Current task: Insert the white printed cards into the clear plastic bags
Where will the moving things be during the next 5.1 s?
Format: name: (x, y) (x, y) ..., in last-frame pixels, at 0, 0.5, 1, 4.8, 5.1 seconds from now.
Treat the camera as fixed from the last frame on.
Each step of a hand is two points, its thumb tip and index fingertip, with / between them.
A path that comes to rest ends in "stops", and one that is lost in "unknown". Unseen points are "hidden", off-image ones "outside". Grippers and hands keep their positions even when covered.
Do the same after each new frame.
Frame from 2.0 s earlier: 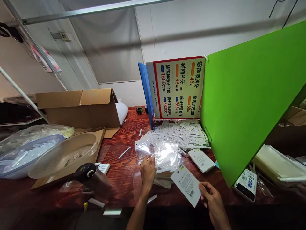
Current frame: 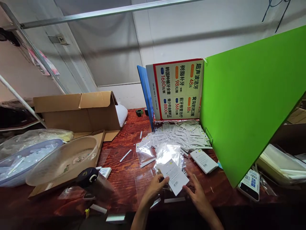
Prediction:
white printed card: (174, 176) (173, 177) (180, 171) hidden hidden
clear plastic bag: (174, 179) (174, 180) (182, 172) hidden hidden
white printed card: hidden hidden hidden (204, 159) (208, 189)
clear plastic bag: hidden hidden hidden (175, 196) (170, 188)
left hand: (171, 177)/(172, 179) (178, 189)/(179, 188) (167, 190)/(164, 187) (182, 202)/(180, 201) (176, 185)/(171, 182)
right hand: (184, 184)/(184, 169) (183, 185)/(186, 183) (193, 169)/(191, 164) (212, 161)/(215, 164) (218, 183)/(215, 181)

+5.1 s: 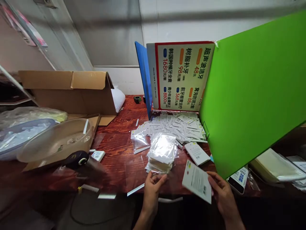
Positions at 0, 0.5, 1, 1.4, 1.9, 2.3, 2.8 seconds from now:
white printed card: (197, 181) (183, 197) (177, 190) (170, 186) (170, 194) (163, 187) hidden
clear plastic bag: (160, 177) (162, 176) (163, 181) (170, 187) (172, 200) (165, 190) hidden
left hand: (166, 175)/(161, 171) (161, 172)/(157, 171) (162, 177)/(160, 178) (170, 182)/(167, 179) (173, 199)/(171, 188) (163, 191)/(164, 186) (145, 179)/(150, 186)
right hand: (207, 177)/(204, 175) (192, 183)/(190, 185) (188, 183)/(186, 183) (183, 195)/(183, 176) (182, 204)/(176, 190) (175, 191)/(173, 188) (189, 154)/(191, 152)

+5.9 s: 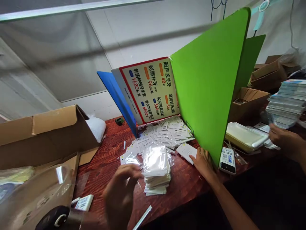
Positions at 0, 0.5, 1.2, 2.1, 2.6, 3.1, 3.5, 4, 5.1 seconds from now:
white printed card: (187, 152) (188, 152) (173, 199) (171, 190) (178, 171) hidden hidden hidden hidden
clear plastic bag: (155, 160) (155, 161) (149, 172) (170, 192) (180, 177) hidden hidden hidden hidden
white printed card: hidden hidden (189, 153) (189, 153) (189, 153) (189, 153) (188, 152) (187, 155) (174, 189)
clear plastic bag: hidden hidden hidden (155, 161) (155, 161) (155, 161) (155, 161) (150, 159) (151, 167)
left hand: (134, 174)/(134, 167) (148, 165)/(143, 163) (148, 169)/(142, 168) (173, 197)/(167, 183) (172, 207)/(177, 202) (144, 185)/(149, 191) (150, 161)/(145, 159) (144, 163)/(142, 162) (152, 167)/(152, 172)
right hand: (192, 154)/(196, 149) (193, 156)/(195, 152) (181, 185)/(180, 187) (182, 200)/(183, 177) (185, 176)/(183, 166) (191, 149)/(193, 148) (191, 154)/(195, 152) (193, 157)/(198, 155) (180, 182)/(180, 182)

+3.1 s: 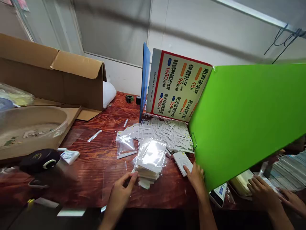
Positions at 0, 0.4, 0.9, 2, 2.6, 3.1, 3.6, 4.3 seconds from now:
white printed card: (183, 162) (183, 162) (185, 165) (162, 191) (165, 182) (165, 186) (162, 176) hidden
clear plastic bag: (151, 155) (151, 155) (148, 150) (151, 159) (161, 181) (165, 191) (162, 181) hidden
clear plastic bag: hidden hidden hidden hidden hidden (152, 154) (152, 154) (148, 178)
left hand: (138, 172)/(138, 180) (148, 152)/(143, 148) (141, 151)/(140, 148) (154, 160)/(149, 164) (162, 174)/(157, 171) (168, 196)/(165, 181) (160, 196)/(156, 189) (148, 167)/(147, 169)
right hand: (189, 161)/(191, 162) (186, 166)/(190, 166) (192, 171)/(194, 171) (174, 188)/(170, 187) (172, 197)/(177, 180) (170, 204)/(173, 189) (174, 183)/(172, 179) (184, 166)/(192, 166)

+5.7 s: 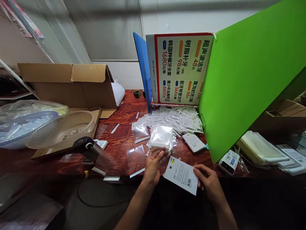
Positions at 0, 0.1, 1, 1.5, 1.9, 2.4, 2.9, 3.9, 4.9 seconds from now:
white printed card: (182, 175) (179, 176) (170, 163) (171, 152) hidden hidden hidden hidden hidden
clear plastic bag: (160, 157) (160, 158) (169, 165) (172, 157) hidden hidden hidden hidden hidden
white printed card: (194, 142) (194, 142) (194, 142) (194, 142) (194, 142) (192, 141) (193, 140) (171, 166) (179, 177)
clear plastic bag: hidden hidden (161, 135) (161, 135) (161, 135) (159, 136) (159, 136) (159, 155) (160, 157)
left hand: (164, 152)/(158, 150) (164, 153)/(158, 152) (168, 156)/(166, 152) (174, 158)/(173, 155) (160, 134)/(160, 136) (153, 134)/(151, 134) (150, 134)/(151, 135) (159, 149)/(156, 147) (161, 155)/(156, 152)
right hand: (193, 169)/(191, 170) (190, 169)/(189, 170) (180, 172)/(183, 159) (179, 163)/(179, 157) (193, 133)/(195, 130) (195, 145)/(198, 144) (199, 141)/(200, 144) (181, 162)/(180, 166) (189, 169)/(187, 173)

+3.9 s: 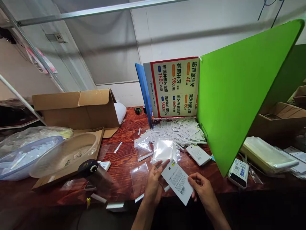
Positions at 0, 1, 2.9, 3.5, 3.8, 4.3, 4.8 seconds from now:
white printed card: (178, 182) (188, 195) (175, 160) hidden hidden hidden hidden
clear plastic bag: (164, 171) (165, 174) (177, 165) hidden hidden hidden hidden
white printed card: (198, 154) (198, 154) (198, 154) (198, 154) (198, 154) (198, 154) (186, 175)
left hand: (163, 164)/(161, 162) (167, 171)/(162, 168) (173, 165)/(174, 162) (161, 158)/(163, 157) (155, 150)/(152, 149) (155, 149)/(154, 150) (158, 150)/(152, 149)
right hand: (188, 177)/(188, 181) (197, 184)/(196, 189) (182, 172)/(182, 164) (193, 141)/(194, 139) (200, 155)/(203, 155) (204, 156)/(207, 156) (196, 171)/(194, 172)

